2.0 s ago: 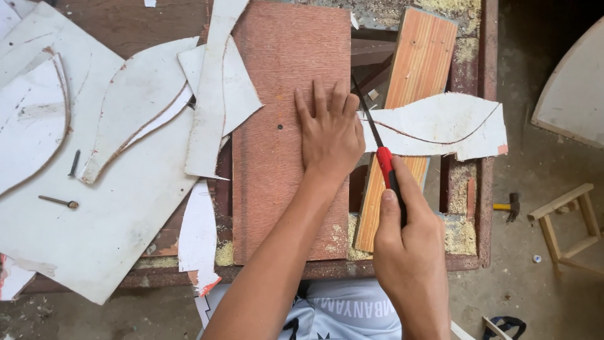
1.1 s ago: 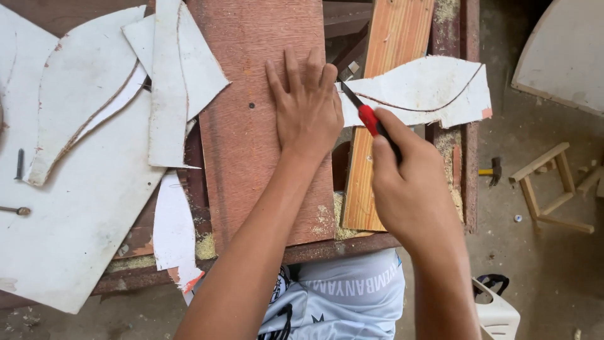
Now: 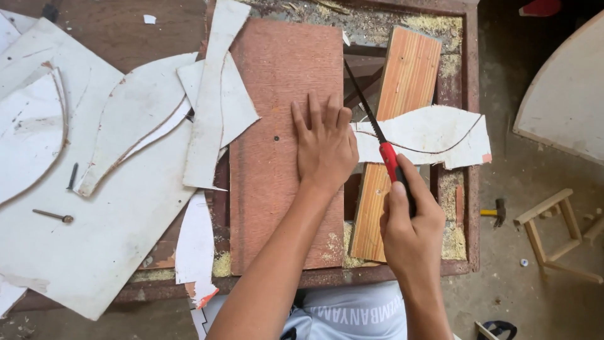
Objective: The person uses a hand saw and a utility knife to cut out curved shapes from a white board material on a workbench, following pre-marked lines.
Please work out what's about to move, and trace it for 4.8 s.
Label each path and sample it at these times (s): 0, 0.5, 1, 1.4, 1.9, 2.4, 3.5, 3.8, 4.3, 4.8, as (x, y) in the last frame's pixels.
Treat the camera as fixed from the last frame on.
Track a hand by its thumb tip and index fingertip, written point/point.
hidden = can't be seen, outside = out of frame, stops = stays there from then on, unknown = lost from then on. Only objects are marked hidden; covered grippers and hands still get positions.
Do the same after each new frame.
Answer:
hand saw with red and black handle: (387, 153) (378, 162) (375, 162) (373, 161) (371, 160) (372, 150) (394, 174) (380, 174) (378, 174) (394, 169)
leaf-shaped white cutout with chipped back: (432, 129) (429, 130) (430, 129) (429, 129) (427, 129) (430, 131) (447, 138) (455, 127) (452, 133) (475, 144)
curved white offcut with orange corner: (448, 159) (448, 159) (446, 159) (447, 158) (442, 158) (446, 160) (462, 168) hidden hidden hidden
left hand: (349, 128)/(344, 119) (351, 130)/(344, 116) (351, 130)/(344, 115) (351, 129)/(344, 113) (350, 127)/(345, 115) (348, 130)/(345, 116) (361, 147)/(352, 132) (364, 146)/(353, 139) (362, 151)/(352, 141) (377, 159)/(370, 154)
right hand: (396, 185)/(394, 157) (386, 195)/(385, 162) (382, 194)/(385, 164) (379, 193)/(380, 162) (377, 184)/(374, 154) (386, 165)/(362, 167) (420, 206)/(408, 171) (393, 222)/(385, 177) (387, 215)/(380, 177) (400, 212)/(396, 172)

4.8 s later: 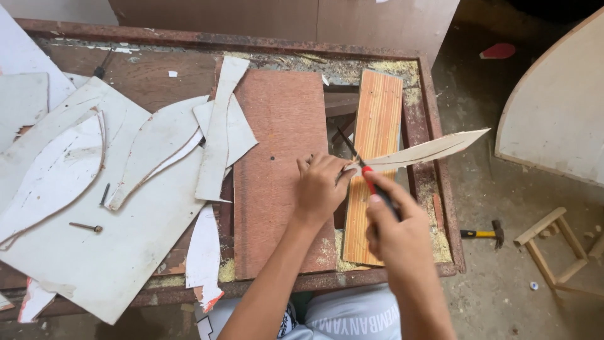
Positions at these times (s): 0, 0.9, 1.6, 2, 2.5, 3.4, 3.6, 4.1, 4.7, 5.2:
hand saw with red and black handle: (367, 174) (307, 130) (303, 133) stops
leaf-shaped white cutout with chipped back: (429, 149) (360, 221) (332, 223) (341, 229) (461, 192) (454, 226) (447, 227) (478, 210) (368, 158) (362, 169)
curved white offcut with orange corner: hidden (346, 247) (316, 250) (330, 256) (232, 266) (423, 265) stops
left hand: (354, 169)/(348, 166) (285, 219)/(272, 239) (266, 221)/(272, 231) (275, 227)/(277, 245) (226, 260)/(226, 253) (397, 208)/(396, 204) (378, 203)/(374, 207) (355, 226)/(357, 237) (348, 187)/(352, 195) (323, 176)/(340, 204)
right hand: (369, 200)/(365, 171) (340, 154)/(320, 143) (335, 225)/(337, 216) (346, 226)/(348, 218) (452, 197)/(458, 191) (453, 228)/(451, 219) (444, 230)/(446, 218) (443, 227)/(440, 225) (422, 168)/(421, 149) (374, 185)/(387, 134)

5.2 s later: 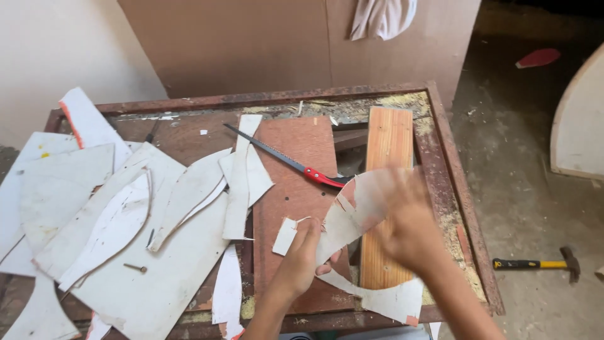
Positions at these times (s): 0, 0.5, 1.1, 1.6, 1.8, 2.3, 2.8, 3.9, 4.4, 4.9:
leaf-shaped white cutout with chipped back: (357, 208) (363, 201) (373, 218) (373, 220) (376, 220) (362, 206) (351, 208) (340, 220) (340, 242) (339, 242)
left hand: (319, 216)/(338, 242) (330, 234)/(337, 253) (335, 250)/(342, 269) (333, 257)/(344, 283) (338, 255)/(344, 280) (323, 234)/(337, 253) (340, 258)/(323, 225) (315, 292)/(312, 318) (309, 309)/(318, 320) (208, 261)/(213, 246)
right hand: (373, 221)/(378, 173) (340, 240)/(331, 236) (343, 256)/(343, 255) (346, 262)/(335, 256) (347, 260)/(341, 258) (376, 236)/(372, 241) (448, 191)/(493, 156) (368, 220)/(362, 221) (351, 224)/(348, 216) (350, 230)/(350, 222)

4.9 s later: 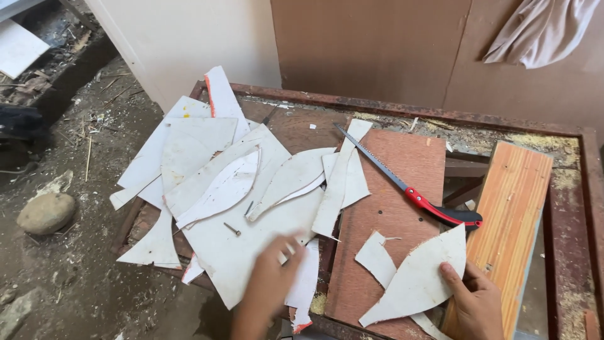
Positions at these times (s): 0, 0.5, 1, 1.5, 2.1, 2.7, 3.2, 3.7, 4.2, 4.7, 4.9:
hand saw with red and black handle: (412, 195) (412, 195) (412, 195) (412, 195) (412, 195) (412, 195) (412, 195) (412, 195) (412, 195) (437, 189) (445, 188)
leaf-shaped white cutout with chipped back: (425, 274) (425, 279) (426, 277) (427, 278) (219, 163) (221, 169) stops
curved white offcut with orange corner: (377, 260) (377, 260) (377, 260) (377, 260) (377, 260) (377, 260) (418, 328) (366, 228) (291, 152) stops
bright white leaf-shaped cutout: (226, 187) (231, 173) (189, 169) (232, 176) (241, 179) stops
long white strip with angular scrap: (340, 178) (340, 178) (340, 178) (340, 178) (340, 178) (340, 178) (340, 178) (340, 178) (340, 178) (331, 171) (322, 167)
left hand: (301, 248)/(306, 235) (238, 196)/(216, 174) (187, 189)/(185, 169) (241, 206)/(211, 171) (196, 199)/(190, 184) (246, 208)/(237, 186) (393, 281)/(393, 266) (291, 226)/(294, 224) (355, 210)/(313, 182) (336, 204)/(310, 185) (325, 203)/(298, 182)
right hand: (445, 267)/(444, 257) (448, 270)/(447, 258) (450, 270)/(447, 260) (449, 271)/(448, 262) (440, 301)/(434, 281) outside/(442, 316) outside (451, 247)/(476, 223) (449, 239)/(471, 209) (468, 231)/(476, 224) (477, 233)/(477, 220)

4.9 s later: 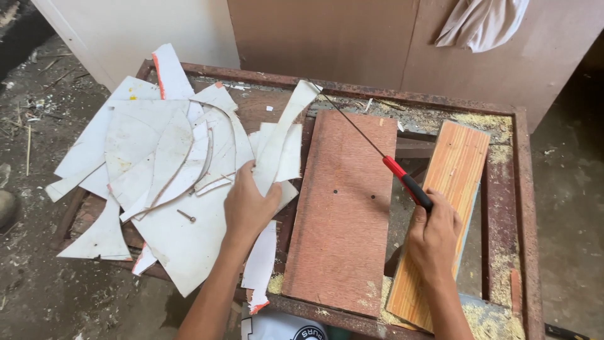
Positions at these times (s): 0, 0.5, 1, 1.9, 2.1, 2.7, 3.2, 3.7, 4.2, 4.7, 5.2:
curved white offcut with orange corner: (236, 127) (236, 127) (208, 112) hidden hidden hidden hidden hidden hidden hidden hidden
long white strip with angular scrap: (275, 148) (246, 137) (203, 141) (142, 167) (1, 315) (149, 336) stops
left hand: (277, 184)/(251, 164) (256, 169)/(229, 159) (216, 169)/(198, 153) (164, 209)/(118, 205) (51, 324)/outside (257, 286)/(250, 268) (163, 311)/(124, 289) (255, 316)/(240, 273) (191, 240)/(178, 236) (121, 175)/(111, 187) (136, 209)/(100, 208)

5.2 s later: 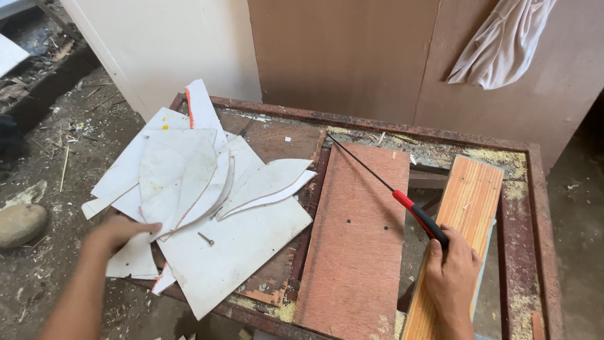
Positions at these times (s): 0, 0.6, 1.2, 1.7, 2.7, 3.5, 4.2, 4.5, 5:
hand saw with red and black handle: (401, 197) (402, 199) (517, 172) (524, 169) (470, 172) (467, 175) (473, 176) (470, 177) (486, 178)
large goblet-shaped white board: (165, 168) (35, 135) (377, 237) (428, 241) (417, 250) stops
off-white leaf-shaped cutout: (269, 180) (269, 180) (269, 180) (269, 180) (269, 180) (250, 170) (265, 172) (265, 167) (429, 249)
left hand: (163, 229)/(130, 226) (54, 219)/(42, 232) (346, 332)/(337, 326) (432, 313)/(419, 257) (206, 185)/(185, 173) (249, 197)/(227, 163) (265, 197)/(241, 172) (247, 181)/(246, 175) (412, 258)/(397, 246)
right hand: (434, 242)/(438, 231) (434, 245)/(439, 232) (537, 236)/(514, 222) (540, 238)/(516, 221) (491, 230)/(477, 218) (492, 231)/(480, 216) (494, 233)/(479, 218) (495, 234)/(482, 218) (505, 237)/(483, 226)

